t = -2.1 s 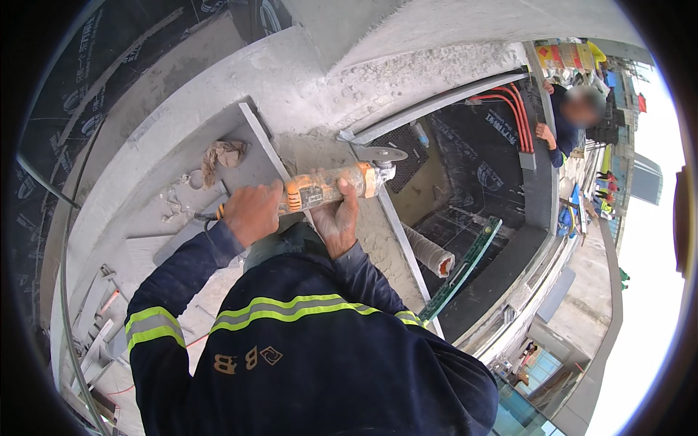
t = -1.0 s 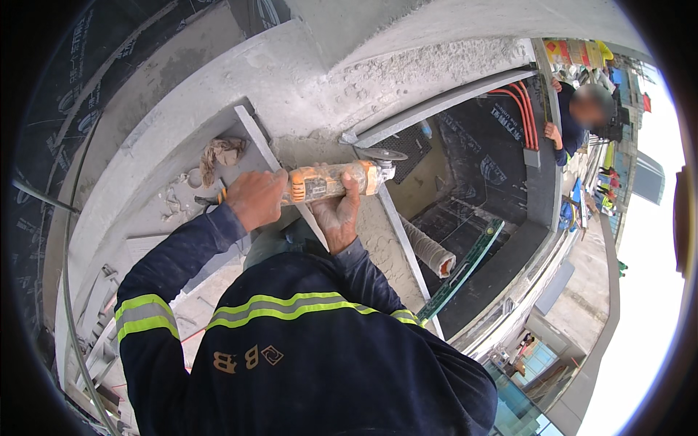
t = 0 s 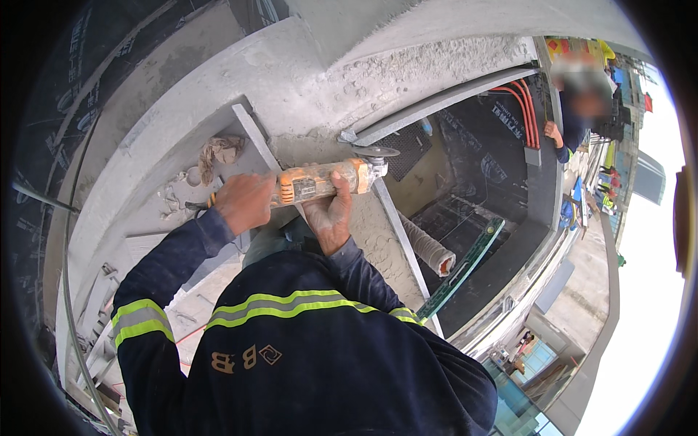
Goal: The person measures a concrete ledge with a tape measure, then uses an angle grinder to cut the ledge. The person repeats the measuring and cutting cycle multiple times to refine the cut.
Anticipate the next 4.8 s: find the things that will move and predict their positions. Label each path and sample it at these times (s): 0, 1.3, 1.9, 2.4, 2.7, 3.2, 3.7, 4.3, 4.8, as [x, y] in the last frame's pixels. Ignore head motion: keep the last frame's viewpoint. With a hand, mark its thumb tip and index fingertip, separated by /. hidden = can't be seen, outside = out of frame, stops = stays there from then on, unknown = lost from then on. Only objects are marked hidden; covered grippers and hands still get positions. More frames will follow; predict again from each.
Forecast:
orange angle grinder: [323, 180] [325, 214] [199, 156] [179, 106] [168, 115] [161, 126] [177, 118] [170, 120] [161, 118]
left hand: [261, 199]/[263, 188] [269, 273]/[266, 251] [226, 221]/[219, 224] [201, 166]/[199, 161] [198, 167]/[192, 170] [202, 169]/[198, 175] [210, 163]/[208, 167] [204, 163]/[196, 161] [194, 157]/[186, 159]
right hand: [335, 175]/[324, 164] [341, 204]/[325, 181] [223, 172]/[219, 161] [307, 228]/[300, 216] [304, 232]/[297, 222] [308, 232]/[300, 222] [314, 225]/[305, 217] [382, 174]/[371, 166] [381, 102]/[382, 120]

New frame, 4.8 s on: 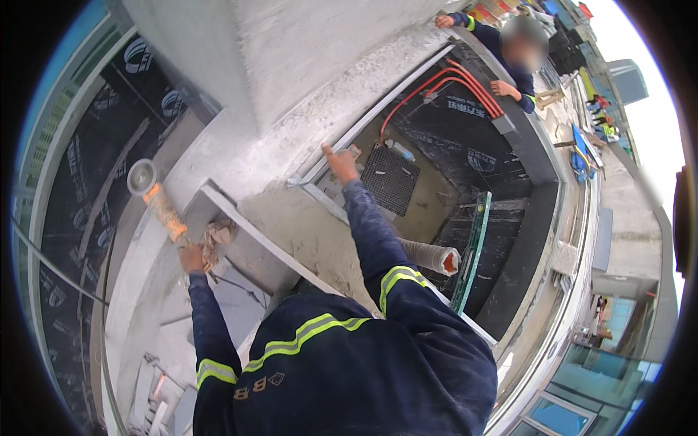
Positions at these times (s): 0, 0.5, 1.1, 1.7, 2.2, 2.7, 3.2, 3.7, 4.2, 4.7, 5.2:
left hand: [200, 241]/[194, 244] [204, 240]/[189, 242] [207, 235]/[197, 236] [213, 230]/[206, 230] [306, 192]/[303, 185] [302, 187]/[300, 184] [302, 192]/[303, 188] [300, 191]/[302, 183] [309, 207]/[306, 179] [309, 215]/[306, 184] [304, 238]/[298, 225]
right hand: [327, 145]/[339, 160] [324, 152]/[340, 157] [331, 148]/[348, 153] [340, 167]/[326, 156] [333, 172]/[322, 168] [323, 180]/[316, 172] [324, 179]/[317, 173] [335, 172]/[322, 162] [444, 130]/[450, 119] [469, 129]/[474, 126] [494, 135]/[511, 127]

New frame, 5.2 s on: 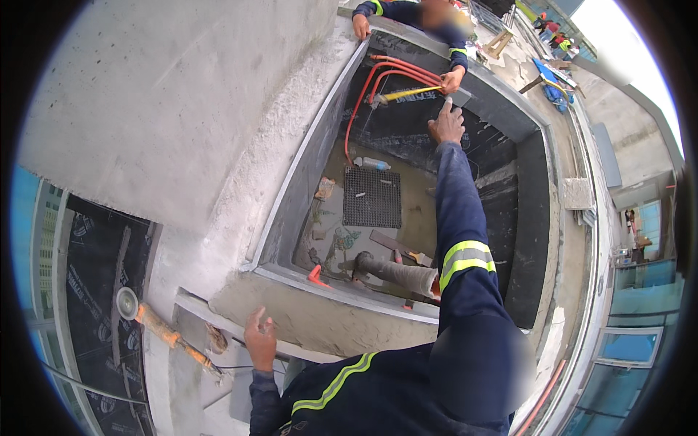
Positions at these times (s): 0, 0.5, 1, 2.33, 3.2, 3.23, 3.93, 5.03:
orange tape measure with yellow blade: [380, 100] [440, 87] [373, 178] [355, 338] [372, 308] [372, 308] [359, 313] [353, 320]
left hand: [271, 320]/[263, 309] [275, 326]/[273, 319] [330, 256]/[307, 227] [295, 238]/[301, 240] [240, 242]/[240, 247] [240, 242]/[240, 247] [236, 242]/[238, 247] [234, 240]/[235, 245]
right hand: [434, 119]/[449, 100] [440, 87]/[442, 84] [410, 93]/[412, 107] [349, 317]/[339, 315] [351, 291]/[362, 301] [351, 291]/[362, 301] [348, 292]/[360, 301] [342, 295]/[355, 304]

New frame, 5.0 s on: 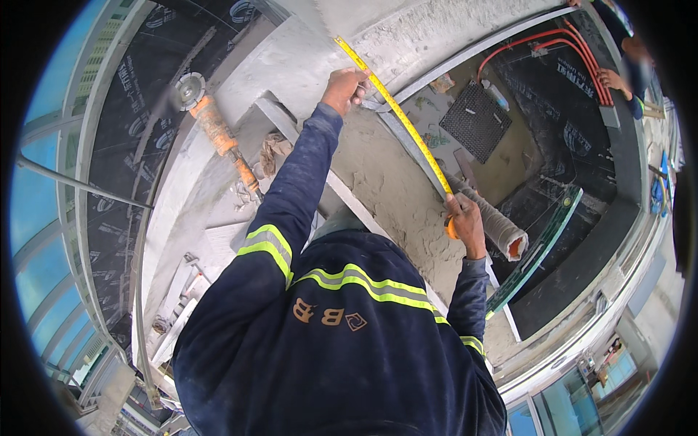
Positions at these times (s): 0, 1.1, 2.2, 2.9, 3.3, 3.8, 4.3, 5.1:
orange angle grinder: [215, 126] [215, 126] [215, 126] [220, 128] [224, 140] [363, 193] [370, 176] [358, 164]
orange tape measure with yellow blade: [453, 227] [455, 219] [392, 201] [342, 115] [316, 74] stops
left hand: [370, 73]/[367, 78] [372, 72]/[371, 78] [225, 137]/[219, 138] [257, 155]/[253, 156] [259, 182]/[257, 177] [331, 258]/[333, 250] [316, 212]/[312, 183] [305, 196]/[307, 177]
right hand: [449, 195]/[451, 210] [450, 188]/[453, 200] [386, 170]/[399, 166] [300, 62]/[317, 52] [267, 146]/[278, 111] [386, 186]/[363, 157] [377, 163]/[377, 156] [385, 150]/[378, 140]

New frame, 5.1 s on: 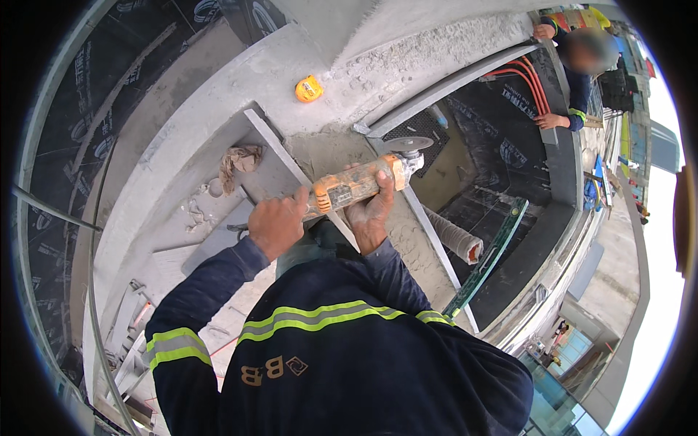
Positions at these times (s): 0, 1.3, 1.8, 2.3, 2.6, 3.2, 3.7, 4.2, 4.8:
orange angle grinder: [351, 185] [342, 177] [339, 177] [339, 176] [334, 177] stops
left hand: [294, 216]/[297, 197] [284, 206]/[290, 183] [284, 205]/[291, 181] [282, 205]/[287, 181] [278, 205]/[285, 180] [272, 203]/[277, 186] stops
right hand: [381, 174]/[367, 162] [367, 168]/[355, 158] [366, 167]/[355, 157] [364, 166]/[353, 157] stops

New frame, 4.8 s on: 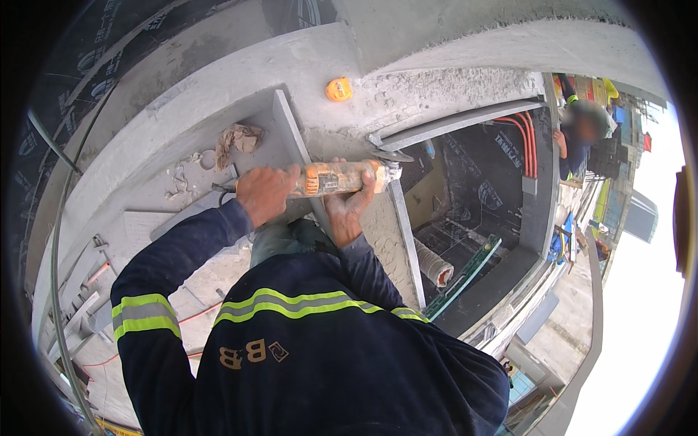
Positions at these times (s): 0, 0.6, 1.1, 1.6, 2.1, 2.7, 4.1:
orange angle grinder: [339, 178] [345, 184] [332, 194] [233, 116] [228, 83] [229, 89] [220, 82]
green spirit level: [466, 279] [466, 279] [466, 279] [466, 279] [466, 279] [466, 279] [446, 279]
left hand: [279, 191]/[286, 175] [285, 196]/[296, 175] [281, 259]/[273, 245] [233, 193]/[222, 194] [232, 151]/[226, 153] [233, 151]/[228, 156] [227, 140]/[218, 140]
right hand: [367, 173]/[354, 162] [373, 179]/[362, 166] [358, 186]/[340, 170] [265, 177]/[257, 170] [404, 139]/[403, 144] [390, 126]/[387, 130] [412, 304]/[422, 310]

